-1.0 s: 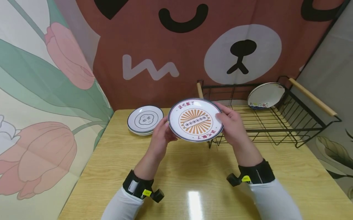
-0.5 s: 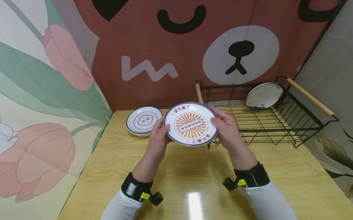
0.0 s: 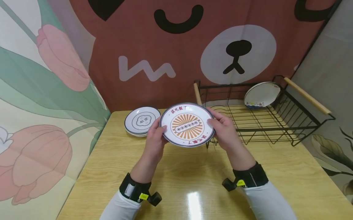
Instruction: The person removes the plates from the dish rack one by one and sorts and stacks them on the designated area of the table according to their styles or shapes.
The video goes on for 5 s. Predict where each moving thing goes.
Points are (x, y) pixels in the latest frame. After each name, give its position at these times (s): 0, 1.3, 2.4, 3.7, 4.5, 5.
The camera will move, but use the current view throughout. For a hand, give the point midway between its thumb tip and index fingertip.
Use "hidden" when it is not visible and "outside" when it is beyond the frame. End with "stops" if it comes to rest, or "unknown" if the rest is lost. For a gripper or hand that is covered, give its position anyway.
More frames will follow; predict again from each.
white plate with orange sunburst pattern: (187, 125) (170, 112) (178, 115) (180, 120) stops
left hand: (167, 119) (148, 108) (162, 114) (166, 119) (167, 120) (171, 122)
right hand: (209, 113) (192, 103) (195, 113) (197, 117) stops

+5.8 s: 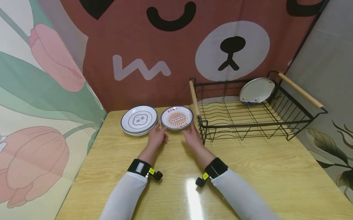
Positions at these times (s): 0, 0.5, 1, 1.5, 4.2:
left hand: (163, 125) (167, 122) (175, 115) (176, 116) (179, 124)
right hand: (188, 124) (180, 131) (199, 124) (246, 97) (261, 84)

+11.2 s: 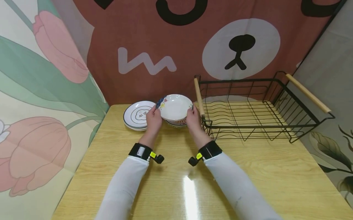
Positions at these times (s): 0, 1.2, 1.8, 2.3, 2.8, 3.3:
white plate with blue floral rim: (174, 108) (178, 114) (180, 114) (180, 113) (180, 113) hidden
left hand: (158, 105) (164, 113) (165, 114) (167, 115) (167, 116) unknown
right hand: (193, 105) (196, 112) stops

